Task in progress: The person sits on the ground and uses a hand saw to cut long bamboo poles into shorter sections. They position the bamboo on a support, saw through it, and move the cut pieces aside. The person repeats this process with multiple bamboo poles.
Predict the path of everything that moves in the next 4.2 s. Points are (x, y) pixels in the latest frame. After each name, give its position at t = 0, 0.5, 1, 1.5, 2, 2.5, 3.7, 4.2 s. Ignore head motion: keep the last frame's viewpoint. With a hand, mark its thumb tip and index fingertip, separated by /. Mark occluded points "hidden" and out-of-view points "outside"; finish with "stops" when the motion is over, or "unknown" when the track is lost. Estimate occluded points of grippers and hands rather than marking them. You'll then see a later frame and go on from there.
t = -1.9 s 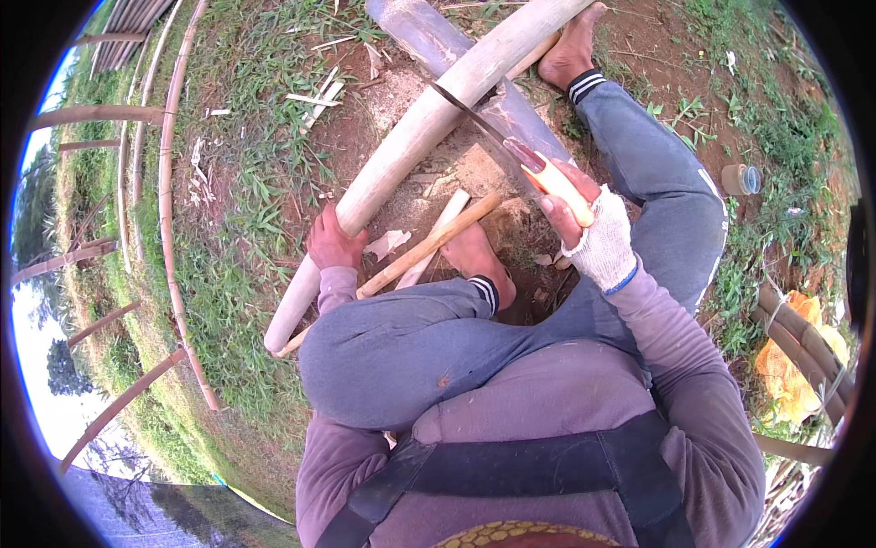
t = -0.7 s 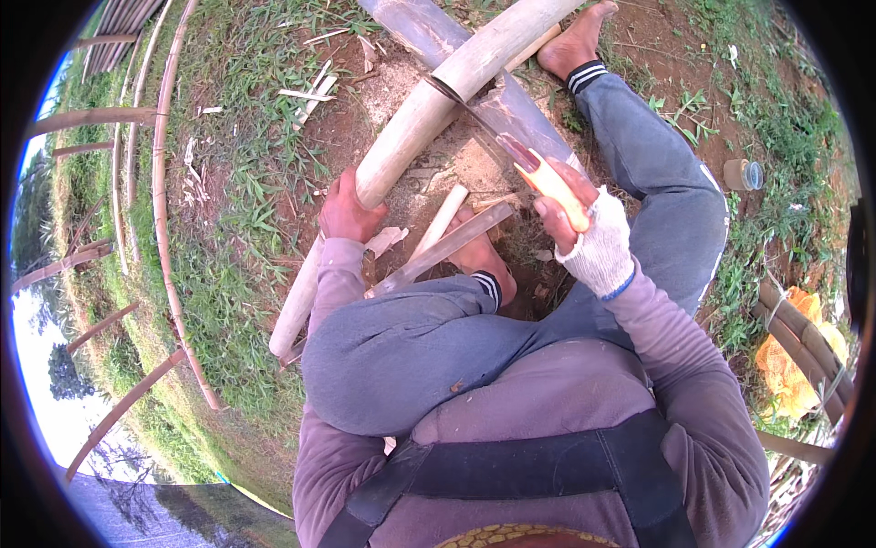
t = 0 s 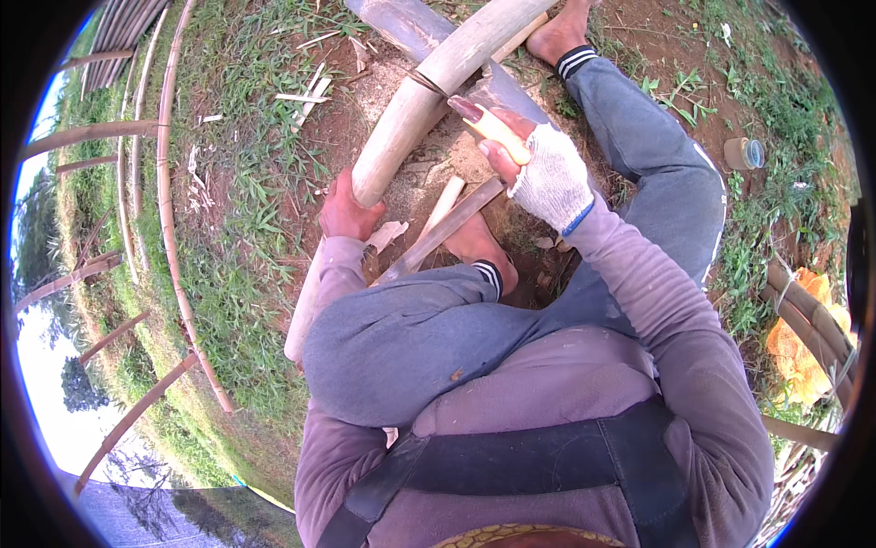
hand saw with orange handle: (458, 105) (482, 183) (497, 194) stops
medium-length bamboo section: (359, 200) (344, 199) (587, 188) (688, 329) (680, 301) (719, 334) (729, 275) (729, 275)
short bamboo section: (482, 36) (519, 16) (519, 16) (519, 16) (519, 16) (519, 16) hidden hidden
left hand: (379, 200)/(351, 168) (359, 209)/(327, 168) (577, 233)/(639, 182) (655, 161)/(712, 132) (393, 103)/(397, 63) (415, 110)/(368, 56) (537, 137)/(564, 84) (524, 153)/(541, 95)
right hand: (493, 155)/(503, 128) (511, 282)/(504, 222) (648, 247)/(671, 198) (645, 453)/(673, 446) (642, 390)/(668, 371) (686, 367)/(706, 357) unknown

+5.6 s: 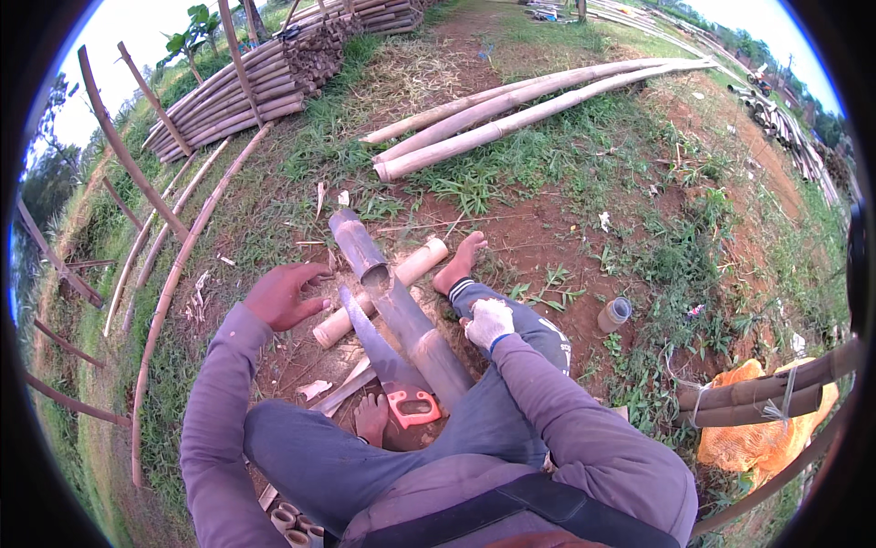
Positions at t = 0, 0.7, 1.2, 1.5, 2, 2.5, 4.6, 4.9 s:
left hand: (325, 307)/(327, 274) (400, 309)/(407, 282) (407, 327)/(421, 302) (398, 312)/(405, 286) (379, 323)/(385, 301) (375, 323)/(378, 302) unknown
right hand: (463, 322)/(475, 314) (503, 332)/(515, 321) (517, 342)/(527, 337) (512, 340)/(525, 337) stops

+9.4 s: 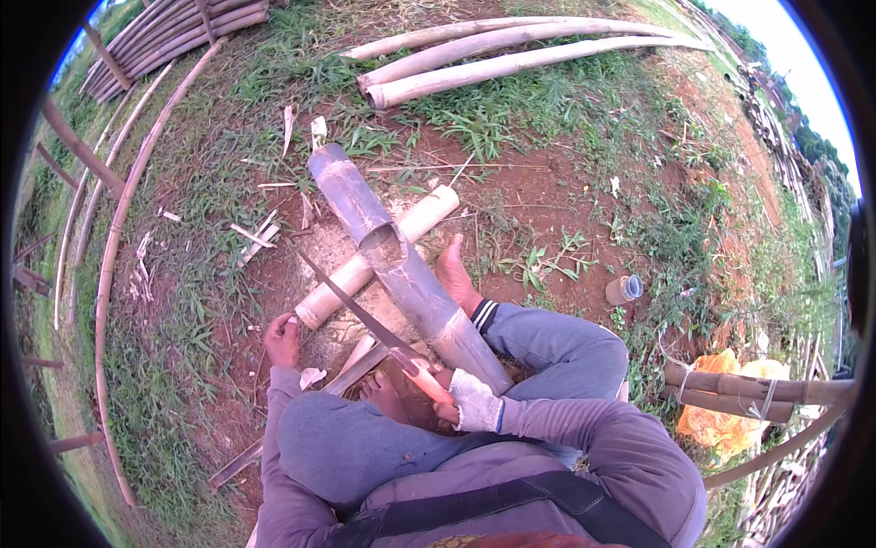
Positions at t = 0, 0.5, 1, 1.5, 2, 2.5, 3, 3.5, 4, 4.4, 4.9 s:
hand saw with orange handle: (389, 342) (406, 134) (489, 223) (558, 218) (556, 255) (554, 257) (559, 246) (561, 249) (563, 249) (561, 251) (558, 243)
long pale bamboo pole: (534, 58) (534, 58) (547, 93) (540, 100) (548, 95) (571, 122) (554, 147) (511, 170) (487, 174) (439, 193) (385, 235)
left hand: (291, 319)/(289, 314) (296, 330)/(293, 328) (293, 330)/(289, 326) (366, 238)/(363, 213) (424, 172)/(420, 129) (443, 205)/(434, 168) (245, 342)/(233, 290) (255, 344)/(241, 293) (313, 316)/(296, 265) (271, 327)/(257, 286) (239, 365)/(220, 327)
right hand: (432, 413)/(437, 397) (426, 181)/(436, 168) (518, 282)/(524, 258) (529, 264)/(549, 255) (518, 294)/(542, 288) (518, 292)/(542, 285) (521, 283)/(543, 273) (518, 307)/(525, 302) (538, 291)/(546, 285) (541, 298)/(548, 289) (546, 275)/(555, 270)

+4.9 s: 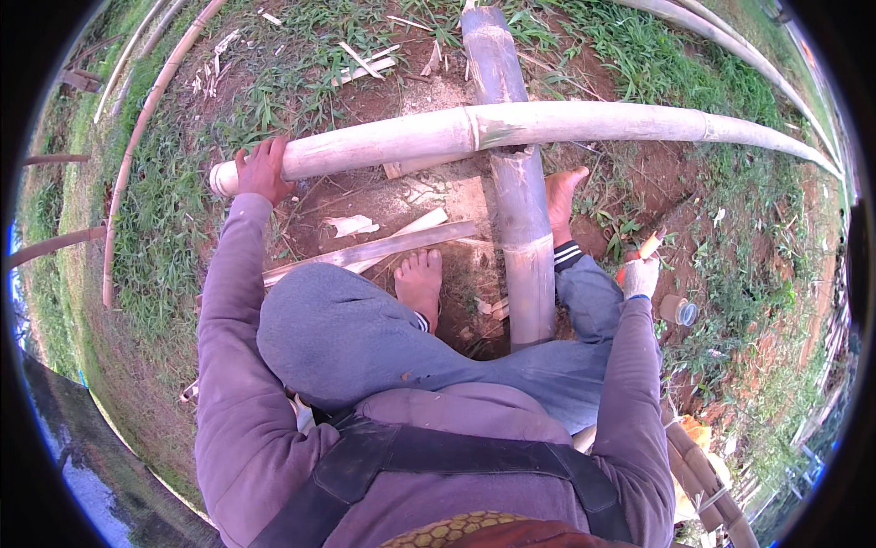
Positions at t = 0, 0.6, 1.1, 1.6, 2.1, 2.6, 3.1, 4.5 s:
hand saw with orange handle: (657, 234) (623, 197) (523, 175) (508, 171) (478, 178) (488, 178) (484, 182) (490, 116)
long pale bamboo pole: (547, 122) (569, 126) (558, 127) (570, 127) (553, 127) (555, 130) (561, 131) (574, 132)
left hand: (290, 181)/(289, 134) (414, 160)/(413, 114) (408, 161)/(409, 113) (402, 158)/(398, 102) (384, 161)/(380, 118) (397, 163)/(392, 122) stops
right hand: (633, 255)/(641, 255) (602, 290)/(608, 287) (518, 263)/(526, 261) (517, 247)/(535, 224) (490, 263)/(515, 229) (508, 261)/(530, 231) (501, 248)/(522, 220) (493, 204)/(515, 183)

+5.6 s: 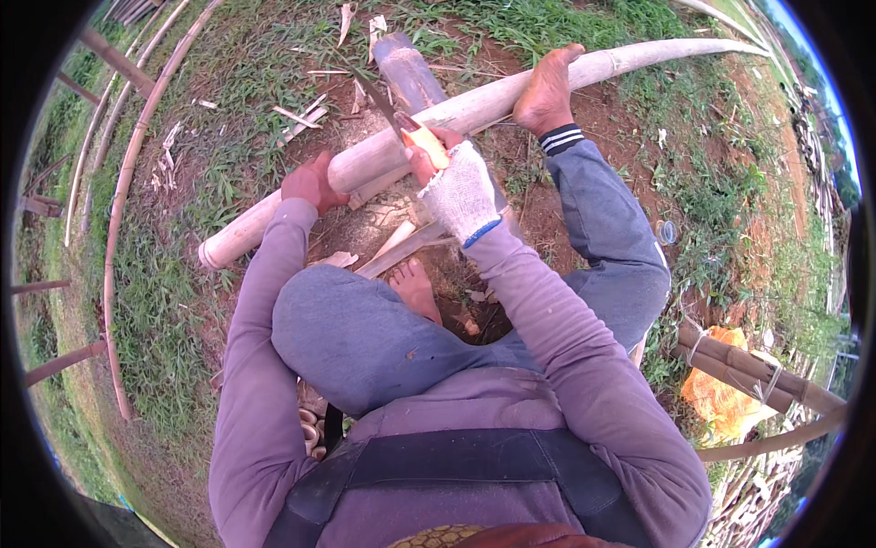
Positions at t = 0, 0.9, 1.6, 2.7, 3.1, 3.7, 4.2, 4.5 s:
hand saw with orange handle: (400, 123) (405, 115) (450, 189) (557, 170) (546, 148) (523, 147) (516, 133) (529, 169)
long pale bamboo pole: (493, 101) (496, 105) (477, 106) (490, 109) (510, 103) (550, 87) (545, 88) (532, 91)
left hand: (348, 197)/(331, 160) (362, 191)/(346, 155) (357, 192)/(340, 155) (207, 218)/(197, 236) (206, 205)/(223, 213) (337, 171)/(295, 149) (392, 171)/(372, 133) (390, 172)/(369, 140)
right hand: (417, 161)/(437, 142) (432, 142)/(445, 145) (496, 252)/(507, 247) (588, 260)/(592, 249) (573, 213)/(577, 208) (549, 206)/(557, 196) (539, 192)/(548, 180) (551, 222)/(558, 211)

